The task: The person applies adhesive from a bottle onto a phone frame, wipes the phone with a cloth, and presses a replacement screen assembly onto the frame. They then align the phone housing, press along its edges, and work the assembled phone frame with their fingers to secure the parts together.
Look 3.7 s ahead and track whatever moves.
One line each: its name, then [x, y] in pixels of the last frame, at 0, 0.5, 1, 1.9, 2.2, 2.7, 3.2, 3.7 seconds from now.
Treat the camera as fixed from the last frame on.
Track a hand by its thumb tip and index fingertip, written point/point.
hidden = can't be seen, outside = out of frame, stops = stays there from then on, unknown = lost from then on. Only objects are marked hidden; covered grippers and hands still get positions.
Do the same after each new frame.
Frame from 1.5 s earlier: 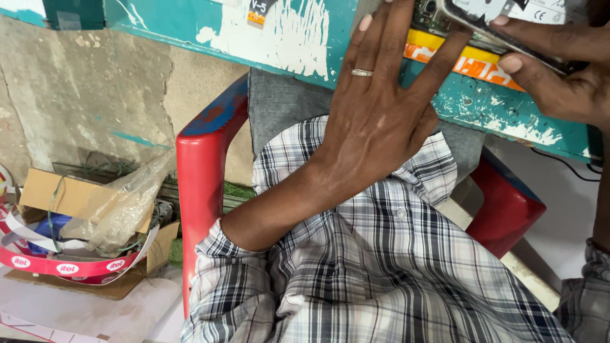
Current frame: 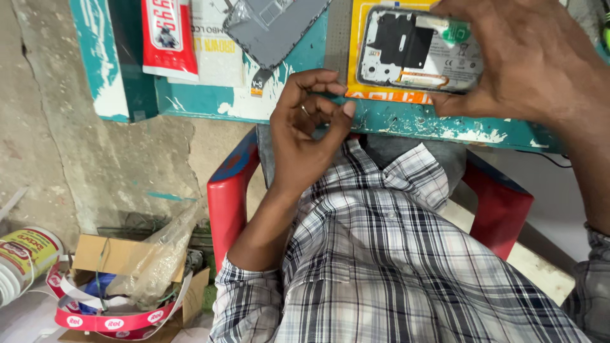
opened smartphone frame with exposed battery: [431, 52] [440, 22] [472, 82] [494, 47] [577, 32] [491, 43] [471, 34] outside
left hand: [351, 106]/[333, 75] [391, 69]/[384, 38] [410, 94]/[417, 59] [429, 50]/[439, 33] [482, 94]/[495, 43] [411, 63]/[416, 36] [387, 52]/[396, 30] [364, 13]/outside
right hand: [441, 105]/[449, 7] [426, 99]/outside [529, 37]/[534, 18] [554, 13]/[548, 8] [589, 36]/outside outside [563, 17]/[550, 22] [438, 100]/[446, 83]

